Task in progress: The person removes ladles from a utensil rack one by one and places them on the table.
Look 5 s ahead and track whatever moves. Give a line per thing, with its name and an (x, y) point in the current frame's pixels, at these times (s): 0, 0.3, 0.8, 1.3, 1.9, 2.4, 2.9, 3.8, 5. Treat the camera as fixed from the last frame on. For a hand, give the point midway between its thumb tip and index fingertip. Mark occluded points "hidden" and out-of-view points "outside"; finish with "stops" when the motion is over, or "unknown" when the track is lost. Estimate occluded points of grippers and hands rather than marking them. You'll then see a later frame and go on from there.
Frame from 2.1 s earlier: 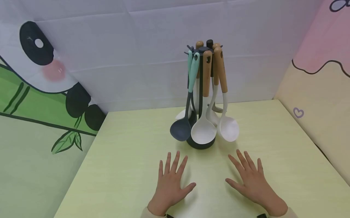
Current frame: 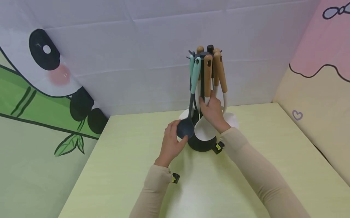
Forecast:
black utensil rack with hanging ladles: (202, 102) (203, 102) (203, 102) (205, 108) (207, 119) (209, 130) (214, 140) (215, 143) (210, 150)
dark ladle with mint handle: (191, 102) (192, 102) (193, 103) (195, 109) (199, 121) (201, 136) (207, 148) (208, 155) (198, 162)
dark serving spoon with mint handle: (192, 96) (192, 96) (192, 96) (194, 100) (196, 109) (196, 123) (200, 133) (202, 139) (197, 145)
left hand: (179, 128) (181, 126) (188, 111) (190, 109) (196, 112) (199, 117) (206, 128) (207, 136) (198, 154)
right hand: (197, 94) (198, 95) (197, 95) (199, 102) (202, 115) (202, 125) (205, 132) (212, 145) (219, 96)

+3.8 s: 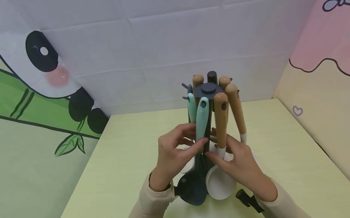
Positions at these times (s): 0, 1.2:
black utensil rack with hanging ladles: (207, 142) (201, 149)
dark ladle with mint handle: (198, 154) (189, 161)
dark serving spoon with mint handle: (194, 138) (189, 144)
left hand: (198, 135) (189, 153)
right hand: (205, 144) (205, 93)

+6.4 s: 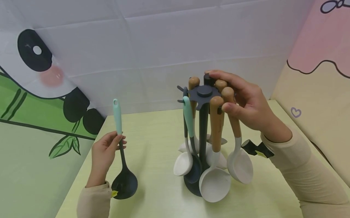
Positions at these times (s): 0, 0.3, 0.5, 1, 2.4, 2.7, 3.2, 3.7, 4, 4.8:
dark ladle with mint handle: (122, 151) (118, 153) (116, 155) (115, 157) (108, 162) (106, 165) (104, 168) (103, 170) (102, 171) (102, 174)
left hand: (119, 134) (115, 135) (113, 137) (111, 139) (107, 143) (105, 145) (103, 148) (103, 151) (103, 152) (102, 155)

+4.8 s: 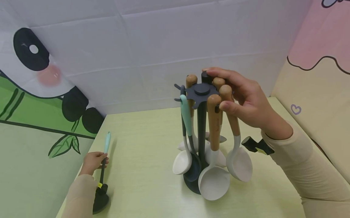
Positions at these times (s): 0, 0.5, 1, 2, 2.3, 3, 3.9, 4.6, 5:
black utensil rack with hanging ladles: (201, 141) (201, 141) (201, 141) (195, 154) (195, 155) (196, 154) stops
dark ladle with mint handle: (102, 173) (103, 174) (102, 176) (92, 185) stops
dark serving spoon with mint handle: (191, 140) (191, 140) (191, 140) (185, 154) (186, 156) stops
left hand: (102, 154) (103, 157) (103, 160) (101, 163) (99, 164) (100, 164) (99, 154) (124, 115) (148, 124)
right hand: (210, 87) (207, 89) (205, 88) (201, 95) (200, 96) (202, 96) (200, 96) (201, 92) (201, 93)

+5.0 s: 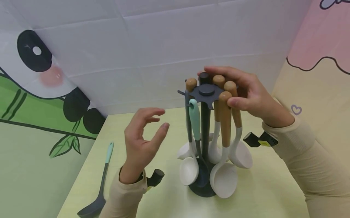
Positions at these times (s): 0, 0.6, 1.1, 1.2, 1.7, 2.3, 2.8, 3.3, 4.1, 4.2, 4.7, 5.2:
dark serving spoon with mint handle: (198, 145) (198, 145) (198, 145) (198, 145) (198, 147) (202, 137) (202, 138) (202, 139) (200, 142) (200, 142) (200, 145) (200, 151)
left hand: (160, 116) (187, 119) (191, 115) (192, 115) (192, 111) (196, 104) (196, 104) (195, 105) (191, 109) (190, 110) (189, 112) (189, 116)

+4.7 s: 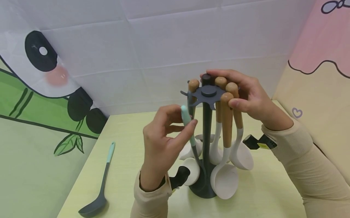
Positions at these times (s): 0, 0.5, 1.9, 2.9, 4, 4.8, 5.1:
dark serving spoon with mint handle: (195, 151) (196, 158) (191, 167) (183, 171) (168, 162) (157, 156) (153, 155)
left hand: (185, 117) (185, 122) (179, 132) (176, 136) (166, 123) (158, 118) (155, 116)

